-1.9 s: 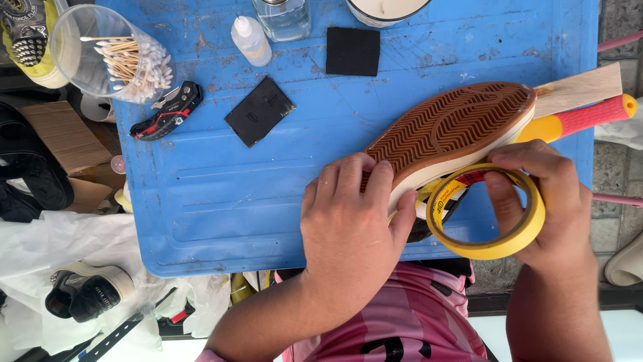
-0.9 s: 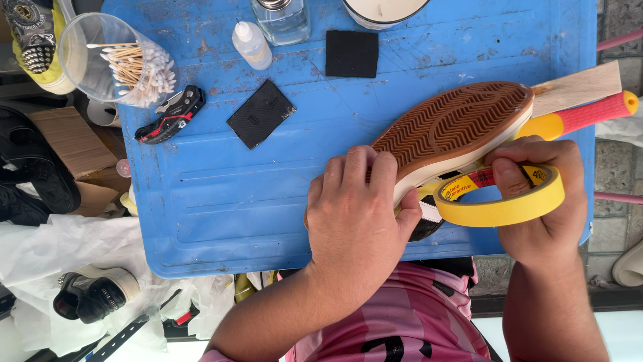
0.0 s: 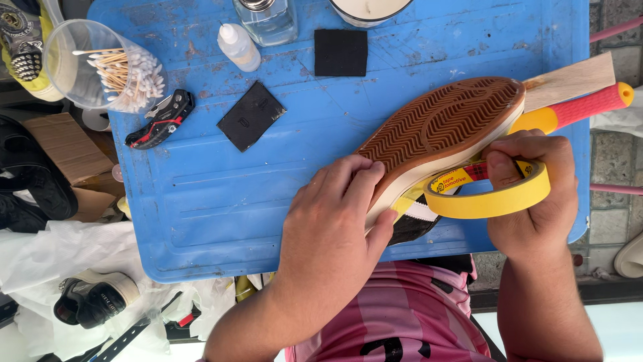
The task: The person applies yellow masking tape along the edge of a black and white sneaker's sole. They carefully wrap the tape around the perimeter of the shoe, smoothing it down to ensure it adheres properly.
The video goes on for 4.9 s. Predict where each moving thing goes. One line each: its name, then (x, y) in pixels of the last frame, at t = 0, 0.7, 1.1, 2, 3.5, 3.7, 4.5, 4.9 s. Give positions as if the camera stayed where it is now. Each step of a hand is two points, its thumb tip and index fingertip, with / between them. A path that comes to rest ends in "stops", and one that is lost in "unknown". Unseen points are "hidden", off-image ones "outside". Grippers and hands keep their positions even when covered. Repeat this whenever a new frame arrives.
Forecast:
black and white sneaker with gum sole: (417, 153) (416, 155) (415, 156) (414, 156) (412, 158) stops
yellow masking tape roll: (487, 189) (509, 194) (522, 181) (517, 188) (551, 159) (550, 164) (527, 179) (639, 154)
left hand: (391, 213)/(379, 169) (416, 187)/(394, 149) (421, 179)/(392, 150) (445, 174)/(439, 121) (487, 153)/(481, 100) (486, 149)/(484, 100) (479, 153)/(481, 113) (489, 156)/(485, 105)
right hand: (501, 153)/(506, 152) (518, 153)/(536, 150) (540, 140)/(557, 143) (509, 152)/(559, 148) (533, 159)/(598, 133) (509, 226)/(571, 145) (478, 198)/(502, 199) (572, 175)/(582, 169)

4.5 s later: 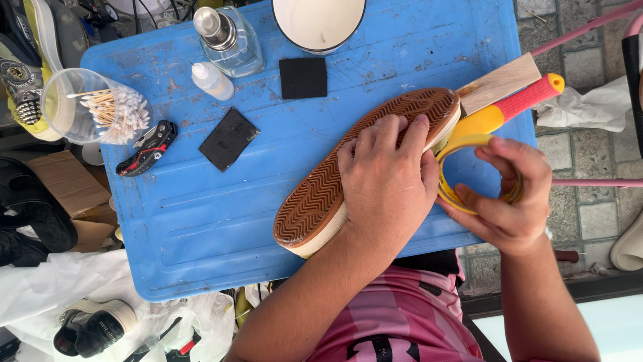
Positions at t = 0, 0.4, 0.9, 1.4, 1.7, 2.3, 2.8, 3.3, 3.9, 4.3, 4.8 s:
black and white sneaker with gum sole: (364, 169) (366, 169) (372, 168) (366, 167) (365, 176) (352, 190) (300, 182) (280, 189) (283, 189) (290, 181) (283, 180)
yellow masking tape roll: (479, 175) (565, 144) (501, 20) (436, 68) stops
small thin dark blade tool: hidden hidden hidden hidden hidden hidden hidden (414, 194) (421, 195) (384, 173) (310, 188)
left hand: (427, 156)/(422, 121) (434, 157)/(422, 114) (391, 165)/(375, 112) (377, 180)/(350, 119) (360, 185)/(344, 133) (384, 143)/(349, 131) (241, 189)/(190, 166) (254, 191)/(147, 181) (274, 184)/(258, 164) (279, 185)/(269, 172) (290, 218)/(275, 175)
right hand: (439, 196)/(458, 196) (513, 168)/(522, 162) (509, 40)/(522, 6) (414, 149)/(420, 90) (403, 133)/(396, 92) (390, 136)/(398, 90) (404, 194)/(391, 174) (405, 205)/(406, 178) (417, 201)/(417, 188) (394, 190)/(402, 157) (321, 195)/(309, 172)

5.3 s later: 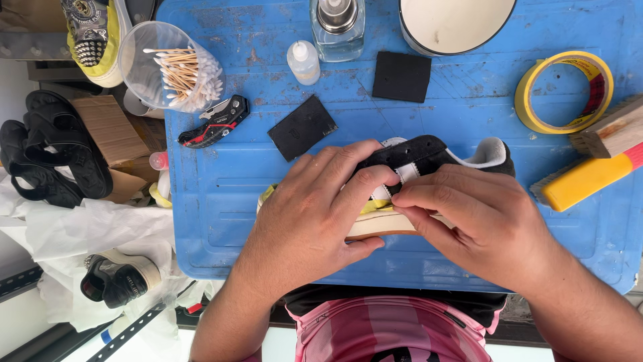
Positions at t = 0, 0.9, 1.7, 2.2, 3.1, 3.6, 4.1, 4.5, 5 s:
small thin dark blade tool: (392, 204) (397, 209) (422, 207) (418, 206) (409, 206) (430, 212) (441, 214) (440, 218) (455, 213)
left hand: (380, 245)/(388, 177) (379, 245)/(387, 202) (382, 245)/(388, 204) (385, 244)/(387, 205) (385, 246)/(388, 205) (387, 250)/(393, 205) stops
right hand: (406, 208)/(407, 194) (408, 226)/(406, 201) (424, 221)/(429, 195) (425, 219)/(432, 194) (421, 226)/(428, 201) (429, 225)/(440, 194) (439, 223)/(458, 194) (437, 231)/(453, 204) (451, 218)/(479, 193)

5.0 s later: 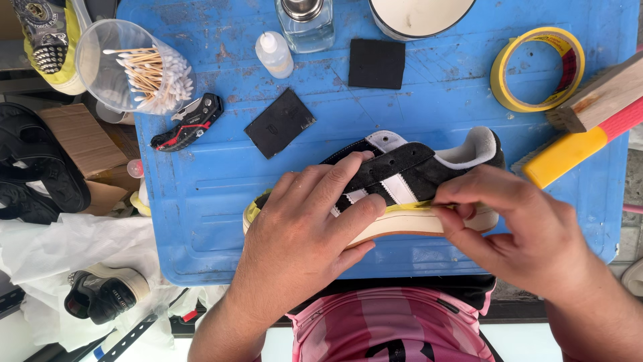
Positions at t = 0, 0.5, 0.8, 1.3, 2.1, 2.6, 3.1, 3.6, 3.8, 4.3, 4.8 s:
small thin dark blade tool: (438, 205) (428, 208) (456, 208) (389, 224) (397, 216) (399, 215) (396, 215) (411, 221) (409, 219) (504, 199) (495, 182)
left hand: (371, 250)/(376, 203) (370, 248)/(376, 200) (370, 247)/(372, 200) (368, 244)/(367, 206) (371, 246)/(367, 197) (371, 245)/(369, 197) (370, 244)/(367, 194) (373, 243)/(366, 197) (372, 243)/(363, 198) (384, 248)/(364, 193) (363, 251)/(353, 153)
right hand: (435, 210)/(460, 183) (435, 219)/(452, 204) (452, 213)/(476, 185) (399, 230)/(411, 218) (408, 233)/(419, 215) (410, 232)/(421, 219) (406, 230)/(421, 221) (409, 227)/(426, 209) (417, 228)/(434, 214) (496, 210)/(513, 188) (501, 194)/(512, 184)

